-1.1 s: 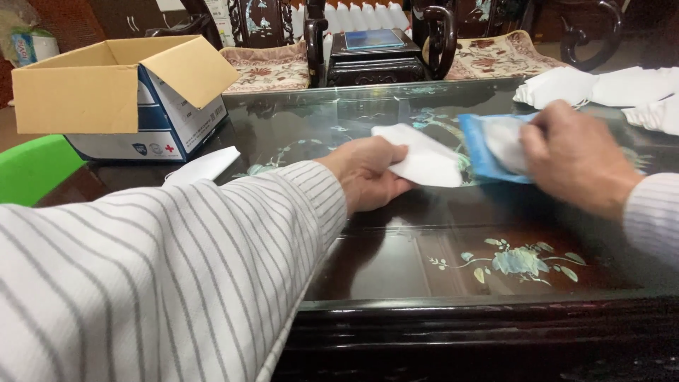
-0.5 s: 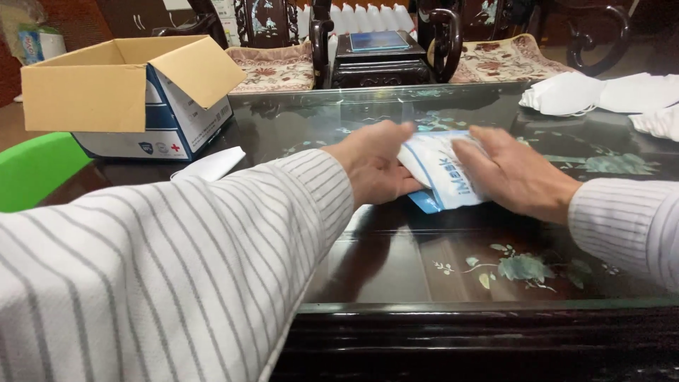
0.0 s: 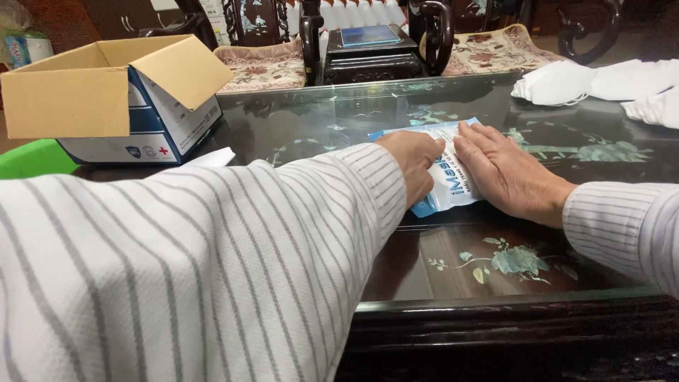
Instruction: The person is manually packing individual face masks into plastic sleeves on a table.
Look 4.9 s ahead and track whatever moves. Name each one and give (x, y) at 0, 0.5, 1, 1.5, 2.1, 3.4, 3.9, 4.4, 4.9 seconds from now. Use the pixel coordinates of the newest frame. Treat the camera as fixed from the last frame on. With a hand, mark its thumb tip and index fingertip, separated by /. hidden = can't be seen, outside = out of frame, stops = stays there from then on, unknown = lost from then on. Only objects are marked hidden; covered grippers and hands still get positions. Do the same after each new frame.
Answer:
blue and white plastic mask sleeve: (443, 170) (444, 167) (441, 168) (433, 166) (539, 149) (556, 121) stops
white folded face mask: (210, 159) (210, 159) (210, 159) (210, 159) (210, 159) (398, 132) (386, 142) (398, 143) (392, 157)
left hand: (372, 184)/(410, 168) (386, 193)/(396, 190) (413, 187)/(404, 177) (373, 158)/(375, 154) (353, 157)/(360, 154) (381, 119)/(379, 136) (397, 148)/(388, 159) (390, 157)/(387, 162) (376, 134)/(382, 145)
right hand: (457, 141)/(459, 124) (458, 145)/(456, 125) (442, 151)/(447, 131) (444, 159)/(437, 139) (555, 146)/(556, 150) (422, 140)/(417, 148) (412, 151)/(408, 158) (419, 150)/(409, 158) (415, 150)/(423, 150)

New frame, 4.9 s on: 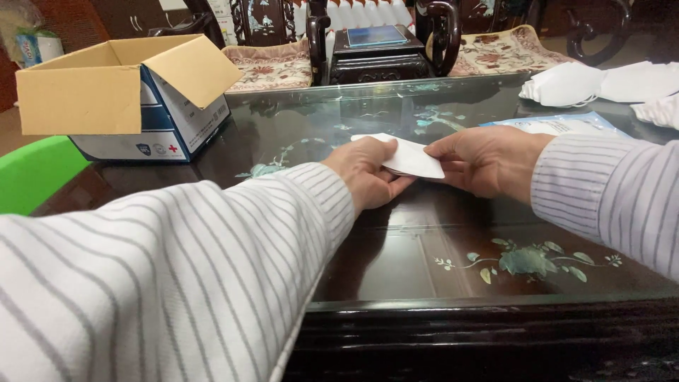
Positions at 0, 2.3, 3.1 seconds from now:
blue and white plastic mask sleeve: (562, 127) (458, 166) (453, 165)
left hand: (387, 134)/(392, 145) (380, 182)/(420, 181) (410, 170)/(405, 164)
right hand: (426, 151)/(433, 151) (472, 138)/(474, 125) (452, 150)/(439, 143)

